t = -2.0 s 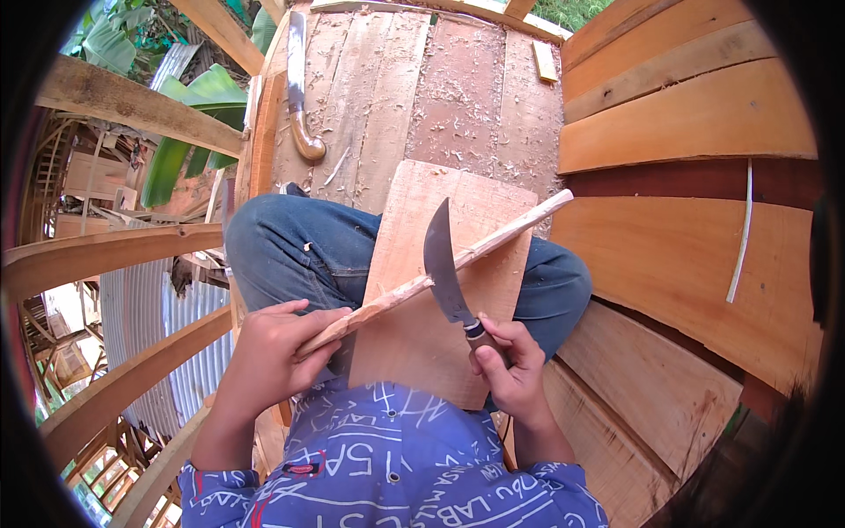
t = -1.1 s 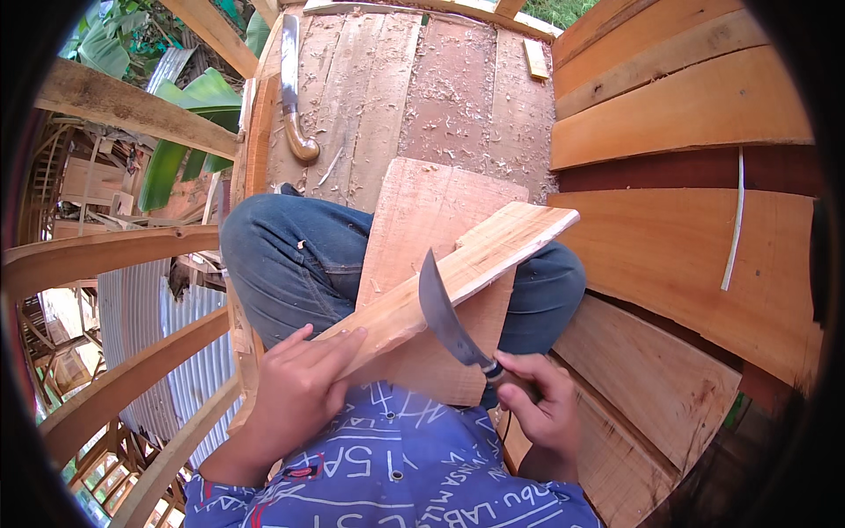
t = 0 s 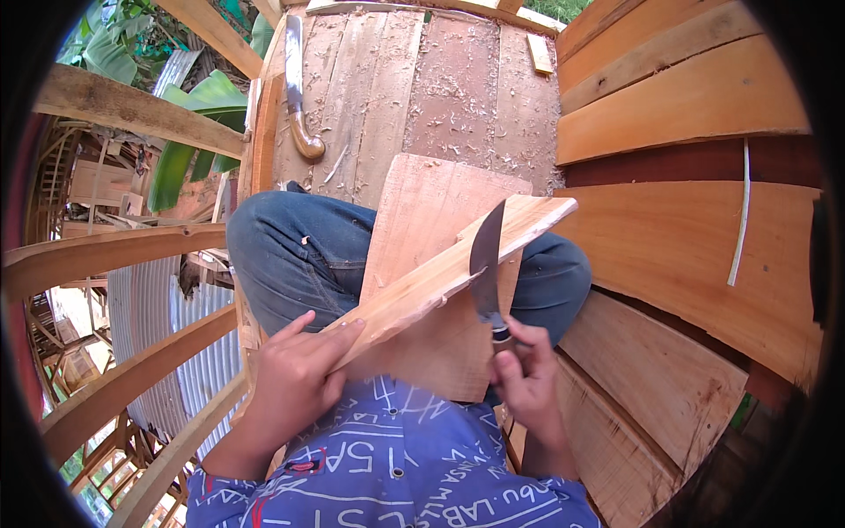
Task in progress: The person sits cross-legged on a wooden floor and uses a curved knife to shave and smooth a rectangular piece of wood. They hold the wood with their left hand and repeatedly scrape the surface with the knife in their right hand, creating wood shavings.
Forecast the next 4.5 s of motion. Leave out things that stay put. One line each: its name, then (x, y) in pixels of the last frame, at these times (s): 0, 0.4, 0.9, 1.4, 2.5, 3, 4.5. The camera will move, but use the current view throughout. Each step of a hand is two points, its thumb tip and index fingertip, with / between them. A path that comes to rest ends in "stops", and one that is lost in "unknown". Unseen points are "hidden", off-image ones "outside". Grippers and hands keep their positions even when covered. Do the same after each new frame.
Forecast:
curved knife with dark handle: (487, 296) (485, 294) (481, 297) (475, 290) (526, 273) (523, 284) (460, 292)
right hand: (530, 339)/(540, 312) (514, 344)/(523, 315) (494, 357)/(500, 328) (492, 347)/(499, 319) (515, 340)/(524, 308) (527, 339)/(538, 309) (490, 344)/(493, 312)

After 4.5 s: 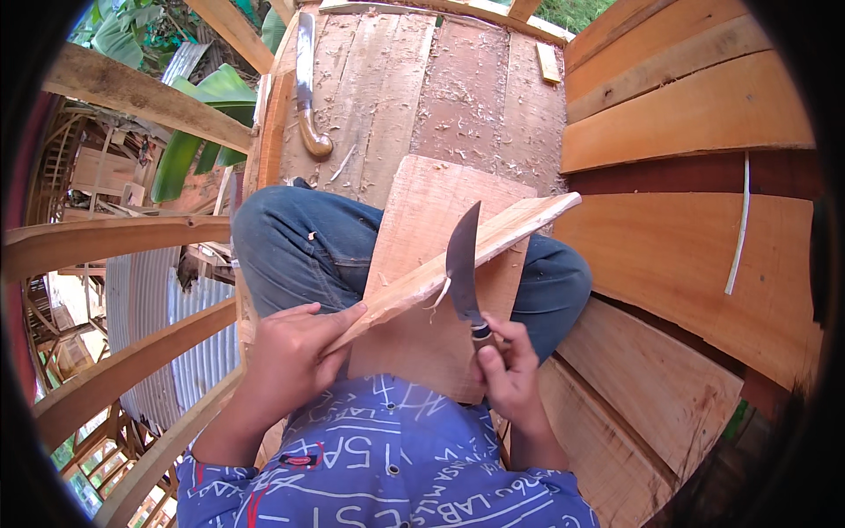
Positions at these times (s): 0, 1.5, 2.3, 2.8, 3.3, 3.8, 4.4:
curved knife with dark handle: (463, 293) (461, 293) (457, 297) (510, 294) (460, 310) (458, 310) (541, 291)
left hand: (347, 343)/(360, 309) (348, 342)/(361, 311) (347, 343)/(358, 310) (346, 345)/(356, 316) (347, 345)/(348, 321) stops
right hand: (491, 345)/(495, 314) (489, 342)/(474, 321) (482, 341)/(456, 323) (530, 337)/(499, 321) (509, 345)/(483, 328) (498, 347)/(474, 327) (542, 335)/(509, 312)

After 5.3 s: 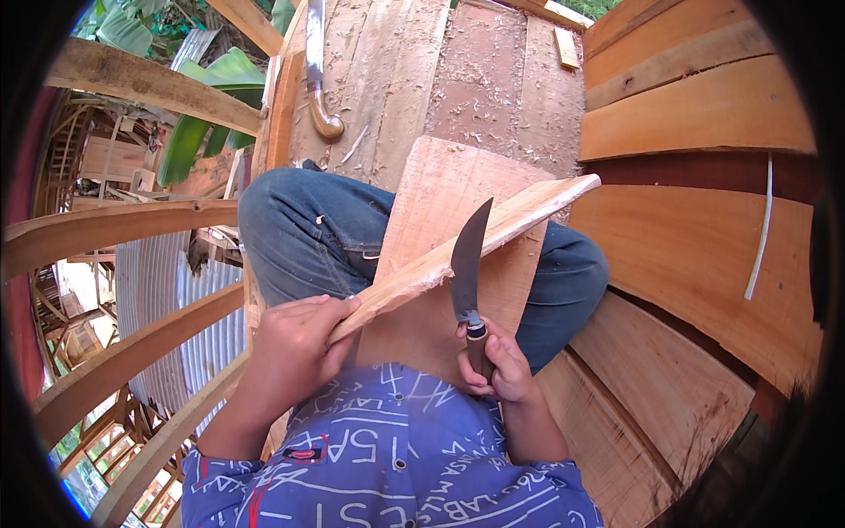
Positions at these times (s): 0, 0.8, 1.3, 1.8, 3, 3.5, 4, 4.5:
curved knife with dark handle: (465, 293) (462, 296) (457, 300) (455, 299) (518, 282) (520, 288) (566, 261) (524, 255)
right hand: (493, 334)/(453, 338) (491, 337)/(449, 347) (487, 341)/(458, 325) (500, 330)/(468, 321) (527, 326)/(491, 318) (520, 337)/(498, 315) (536, 307)/(524, 295) (504, 296)/(498, 292)

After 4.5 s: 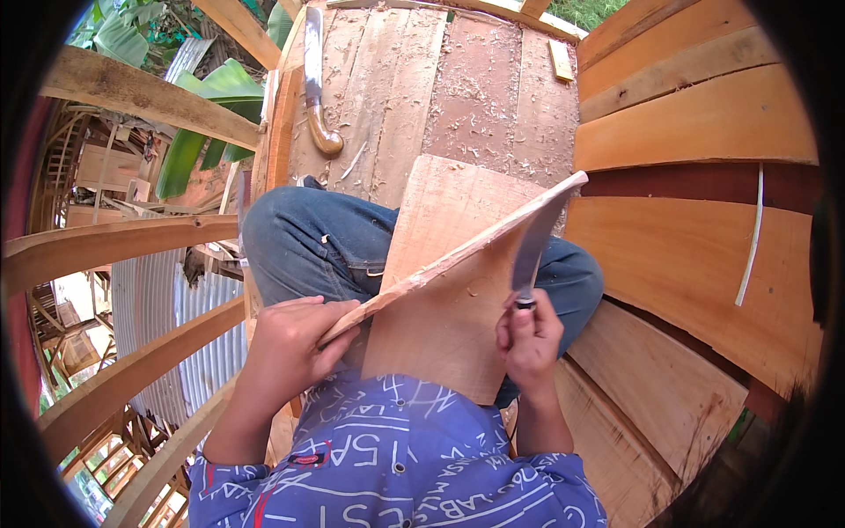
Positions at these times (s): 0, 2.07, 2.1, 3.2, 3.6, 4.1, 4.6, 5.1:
curved knife with dark handle: (526, 271) (463, 291) (462, 292) (453, 290) (451, 292) (514, 270) (427, 295) (470, 282)
long notched wooden plank: (429, 272) (423, 282) (423, 282) (418, 277) (416, 275) (418, 277) (408, 276) (401, 280)
left hand: (356, 332)/(357, 309) (350, 332)/(343, 317) (350, 333)/(342, 317) (347, 333)/(335, 316) stops
right hand: (507, 310)/(500, 306) (464, 330)/(458, 320) (464, 331)/(458, 320) (460, 328)/(453, 323) (464, 331)/(444, 344) (475, 320)/(466, 316) (453, 329)/(436, 349) (457, 327)/(445, 327)

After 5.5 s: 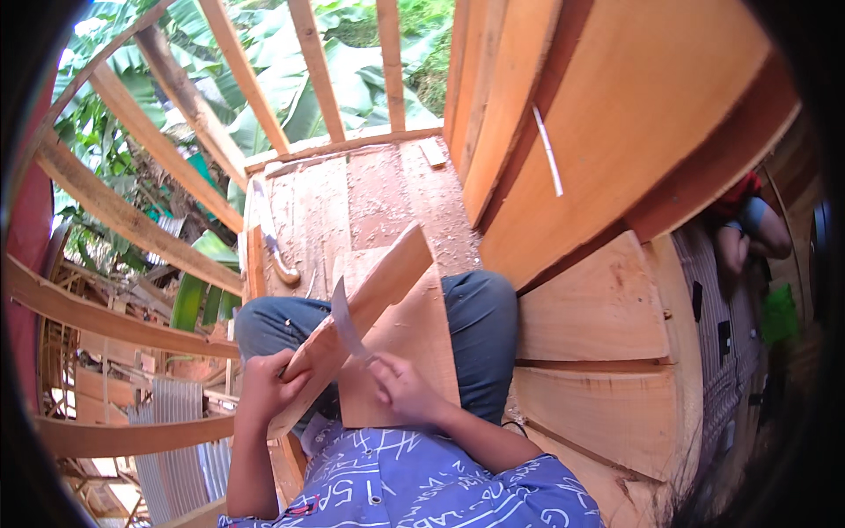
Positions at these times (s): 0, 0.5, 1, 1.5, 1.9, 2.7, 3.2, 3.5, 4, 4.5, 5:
curved knife with dark handle: (351, 335) (363, 335) (413, 336) (401, 352) (411, 343) (381, 361) (442, 312) (413, 327) (364, 367) (452, 302) (379, 355)
long notched wooden plank: (346, 330) (325, 329) (336, 343) (342, 341) (337, 334) (338, 340) (335, 336) (334, 337) (333, 336) (331, 334) (320, 342)
left hand: (310, 374)/(295, 369) (284, 381)/(280, 371) (307, 393)/(307, 371) (311, 396)/(311, 372) (301, 402)/(299, 374) (303, 402)/(302, 374) (298, 401)/(298, 373) (294, 401)/(295, 373) (295, 397)/(295, 371) stops
right hand: (374, 362)/(363, 368) (387, 362)/(370, 376) (428, 372)/(420, 356) (425, 377)/(420, 355) (419, 383)/(415, 358) (408, 387)/(400, 364) (427, 364)/(416, 345) (408, 367)/(397, 351) (388, 392)/(385, 368) (422, 355)/(415, 332) (402, 368)/(386, 382)

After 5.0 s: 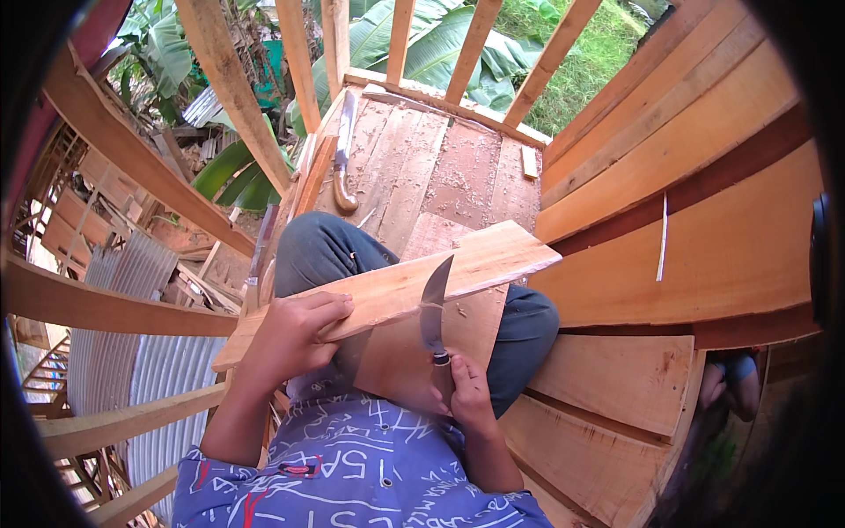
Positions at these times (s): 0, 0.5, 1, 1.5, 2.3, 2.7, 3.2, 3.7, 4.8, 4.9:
curved knife with dark handle: (432, 330) (438, 325) (535, 302) (447, 317) (527, 300) (438, 325) (497, 299) (495, 300) (408, 306) (468, 289)
long notched wooden plank: (385, 293) (386, 289) (393, 282) (395, 284) (405, 283) (400, 284) (396, 285) (395, 285) (396, 258) (401, 270)
left hand: (331, 336)/(348, 308) (331, 329)/(347, 301) (333, 324)/(341, 297) (324, 329)/(341, 300) (324, 329)/(338, 302) (328, 327)/(344, 298) (327, 328)/(345, 299) (327, 330)/(345, 302) (324, 309)/(332, 282) (331, 316)/(339, 291)
right hand: (451, 353)/(425, 359) (450, 342)/(422, 370) (499, 336)/(491, 324) (474, 345)/(460, 336) (502, 333)/(491, 327) (460, 344)/(452, 342) (490, 324)/(473, 328) (466, 326)/(460, 344) (430, 339)/(424, 327) (437, 335)/(433, 331)

